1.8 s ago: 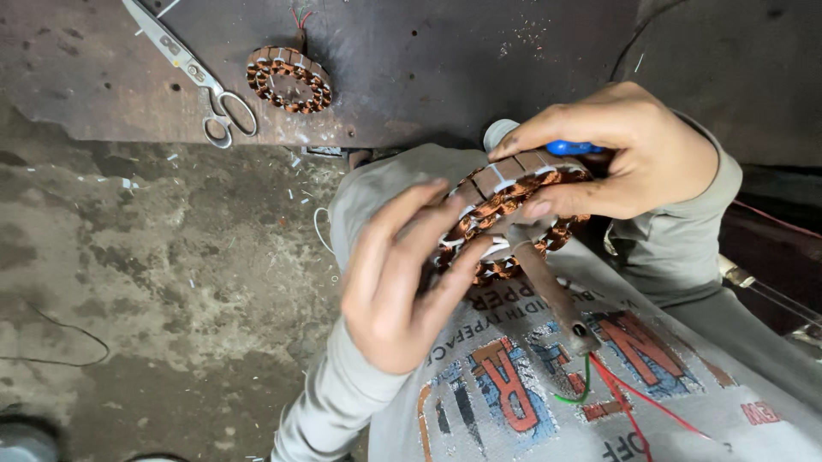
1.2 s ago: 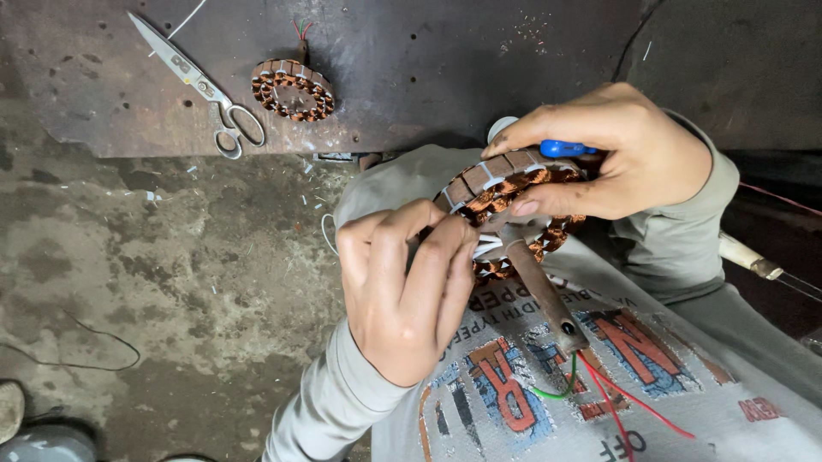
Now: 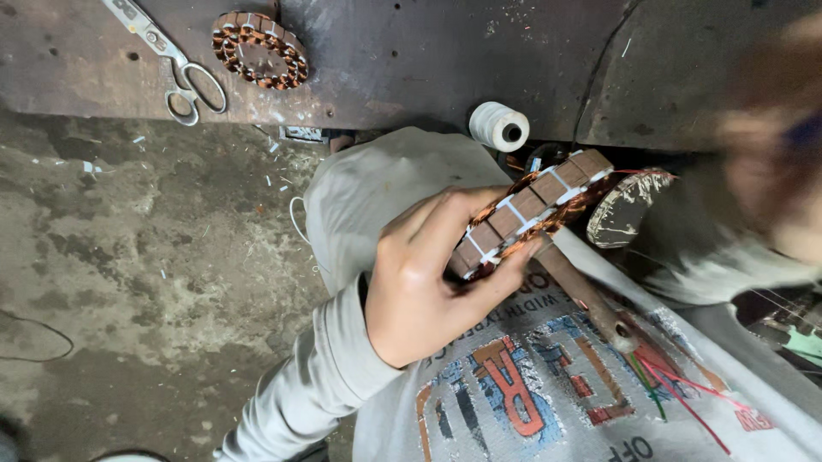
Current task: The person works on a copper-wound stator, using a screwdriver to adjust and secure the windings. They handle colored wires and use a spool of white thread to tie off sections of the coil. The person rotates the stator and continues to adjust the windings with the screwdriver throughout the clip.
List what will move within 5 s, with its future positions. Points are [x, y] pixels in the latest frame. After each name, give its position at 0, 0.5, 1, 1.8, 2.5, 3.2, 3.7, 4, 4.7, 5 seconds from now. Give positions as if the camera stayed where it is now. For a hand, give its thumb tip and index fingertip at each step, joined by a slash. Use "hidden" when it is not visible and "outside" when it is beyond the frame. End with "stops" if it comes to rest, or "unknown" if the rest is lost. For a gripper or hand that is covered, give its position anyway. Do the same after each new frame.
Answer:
copper-wound stator with shaft and colored leads: [532, 214] [530, 212] [529, 216] [544, 221] [545, 220] [547, 218] [550, 219] [553, 218] [556, 222] [559, 224]
blue-handled screwdriver: [786, 136] [780, 234] [761, 227] [656, 237] [701, 264] [707, 267] [751, 275] [763, 279] [756, 271] [723, 278]
left hand: [529, 246]/[505, 197] [532, 239]/[499, 192] [532, 243]/[500, 202] [540, 248]/[517, 206] [545, 250]/[522, 207] [543, 261]/[529, 211] [546, 262]/[532, 222] [544, 264]/[530, 219] [549, 267]/[529, 216] [551, 269]/[532, 215]
right hand: [619, 226]/[593, 143] [755, 263]/[683, 222] [756, 259]/[689, 228] [640, 279]/[635, 232] [745, 237]/[681, 235] [778, 276]/[654, 255] [768, 283]/[692, 256] [768, 288]/[699, 270] [741, 292]/[688, 278] [724, 285]/[681, 265]

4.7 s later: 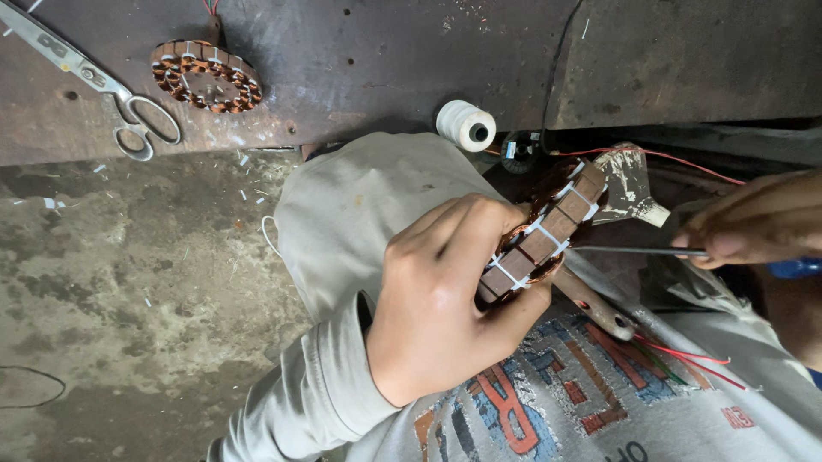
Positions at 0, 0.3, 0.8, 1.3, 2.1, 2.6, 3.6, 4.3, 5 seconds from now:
copper-wound stator with shaft and colored leads: [541, 235] [544, 237] [543, 240] [546, 240] [559, 238] [557, 237] [550, 240] [537, 237] [542, 256]
blue-handled screwdriver: [745, 259] [713, 273] [706, 240] [696, 246] [747, 262] [731, 260] [745, 224] [609, 185] [630, 211]
left hand: [536, 281]/[512, 232] [539, 282]/[515, 231] [543, 281]/[521, 239] [540, 281]/[523, 245] [549, 294]/[529, 229] [547, 291]/[527, 227] [540, 275]/[526, 237] [531, 266]/[513, 229] [490, 241]/[497, 228]
right hand: [731, 283]/[676, 268] [715, 282]/[670, 260] [734, 189]/[645, 202] [742, 238]/[692, 220] [743, 252]/[713, 255] [684, 263]/[688, 240] [796, 255]/[722, 231] [568, 229]/[565, 167] [590, 258]/[580, 192]

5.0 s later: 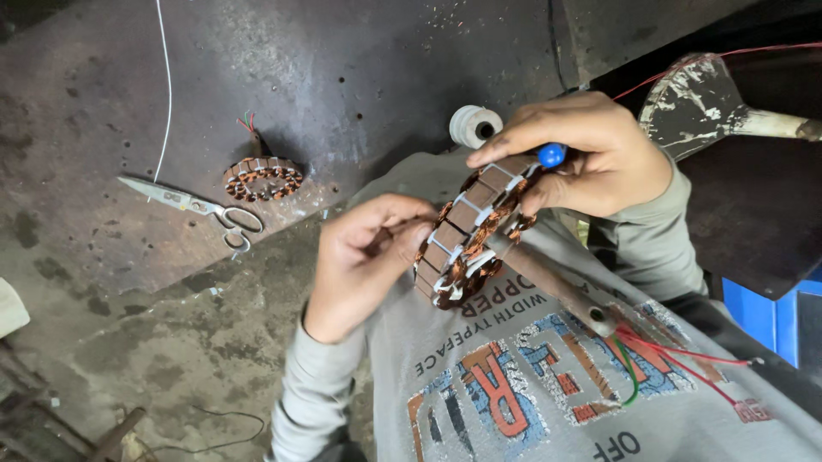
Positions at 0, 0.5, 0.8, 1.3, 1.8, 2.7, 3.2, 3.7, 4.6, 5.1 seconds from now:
copper-wound stator with shaft and colored leads: [478, 231] [491, 253] [491, 248] [493, 245] [495, 238] [502, 234] stops
blue-handled screwdriver: [552, 157] [580, 194] [576, 187] [578, 184] [583, 175] [588, 173] [593, 180] [592, 183] [589, 172] [588, 173]
left hand: [424, 232]/[433, 216] [437, 266]/[449, 251] [442, 257]/[457, 238] [432, 263]/[450, 245] [434, 250]/[455, 216] [434, 268]/[452, 223] [440, 269]/[455, 228] [446, 272]/[449, 249] [443, 268]/[453, 235] [442, 269]/[451, 232]
right hand: [525, 220]/[491, 158] [555, 252]/[519, 195] [552, 249]/[517, 195] [551, 246]/[517, 189] [553, 239]/[518, 177] [556, 237]/[523, 176] [559, 240]/[525, 181] [561, 242]/[528, 188] [556, 233]/[525, 174] [556, 235]/[524, 174]

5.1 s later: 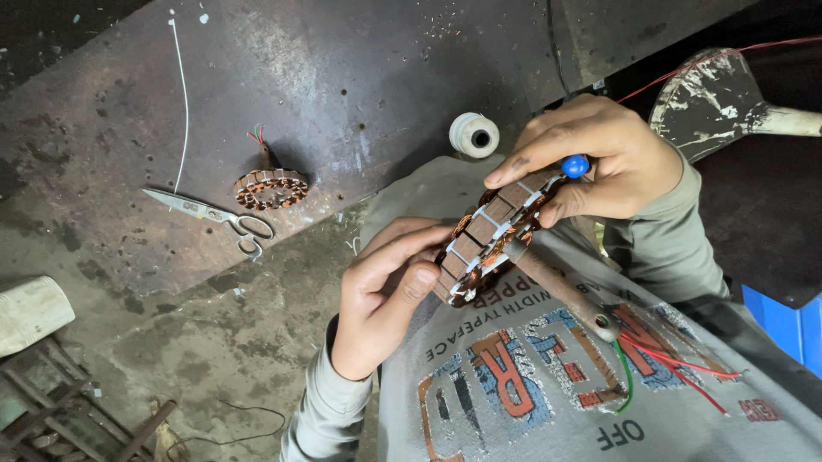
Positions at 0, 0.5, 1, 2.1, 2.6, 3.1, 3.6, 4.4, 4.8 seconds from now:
copper-wound stator with shaft and colored leads: [496, 235] [495, 236] [495, 239] [527, 238] [490, 207] [480, 242] [487, 245] [484, 236] [487, 238]
blue-handled screwdriver: [575, 167] [572, 169] [573, 174] [441, 134] [504, 97] [739, 120] [705, 217] [694, 287] [674, 290]
left hand: [436, 269]/[446, 233] [434, 271]/[446, 231] [434, 279]/[441, 238] [502, 259]/[478, 199] [492, 210]/[444, 178] [481, 253]/[440, 207] [489, 258]/[453, 223] [486, 249]/[446, 213] [489, 251]/[448, 212]
right hand: [549, 230]/[511, 172] [548, 233]/[508, 178] [548, 239]/[506, 183] [480, 176]/[437, 174] [487, 74]/[466, 84] [793, 97]/[721, 103] [747, 202]/[680, 175] [723, 314]/[651, 264] [723, 313]/[645, 258]

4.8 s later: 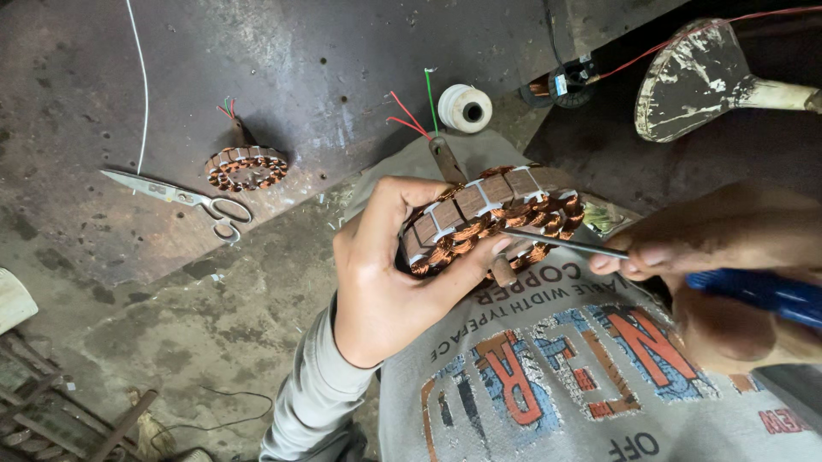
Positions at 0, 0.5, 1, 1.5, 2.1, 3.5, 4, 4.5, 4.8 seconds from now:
copper-wound stator with shaft and colored leads: [491, 223] [492, 224] [486, 224] [489, 223] [490, 221] [499, 220] [434, 247] [459, 234] [473, 234]
blue-handled screwdriver: [687, 276] [681, 272] [654, 302] [662, 314] [651, 310] [649, 201] [593, 129] [633, 176] [609, 197]
left hand: [493, 237]/[449, 196] [495, 236]/[451, 200] [489, 238]/[444, 199] [491, 237]/[448, 199] [493, 237]/[450, 199] [488, 235]/[432, 192] [431, 248]/[379, 224] [465, 240]/[409, 209] [479, 238]/[425, 212]
right hand: [740, 299]/[656, 242] [749, 300]/[652, 236] [731, 336]/[632, 275] [731, 341]/[627, 278] [740, 341]/[631, 281] [556, 186]/[510, 173] [529, 158]/[514, 143] [689, 211]/[691, 107] [624, 216]/[688, 72]

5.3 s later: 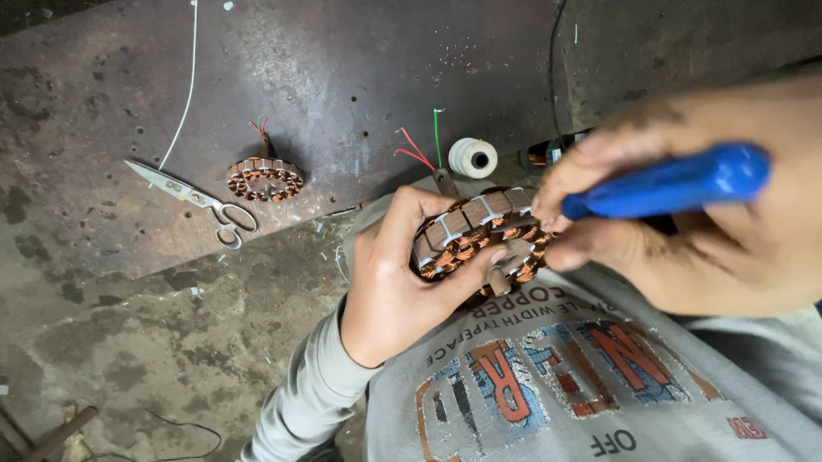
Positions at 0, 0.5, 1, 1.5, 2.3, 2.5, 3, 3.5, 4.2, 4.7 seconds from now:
copper-wound stator with shaft and colored leads: [485, 241] [496, 245] [496, 248] [494, 243] [499, 242] [500, 243] [507, 259] [510, 270] stops
blue-handled screwdriver: [574, 207] [524, 156] [506, 148] [551, 178] [584, 242] [582, 257] [669, 329] [723, 368] [635, 359] [571, 351]
left hand: [494, 248]/[451, 216] [499, 249]/[457, 216] [497, 249]/[458, 212] [500, 254]/[462, 219] [503, 258]/[472, 230] [507, 260]/[473, 231] [498, 284]/[464, 244] [492, 289]/[475, 250] [499, 293]/[482, 253] [504, 303]/[474, 257]
right hand: [554, 241]/[567, 173] [511, 187]/[516, 109] [490, 181]/[516, 134] [522, 207]/[549, 158] [540, 251]/[559, 236] [539, 257]/[555, 243] [617, 359]/[608, 328] [656, 359]/[654, 354] [697, 385]/[613, 343] [606, 404]/[597, 373]

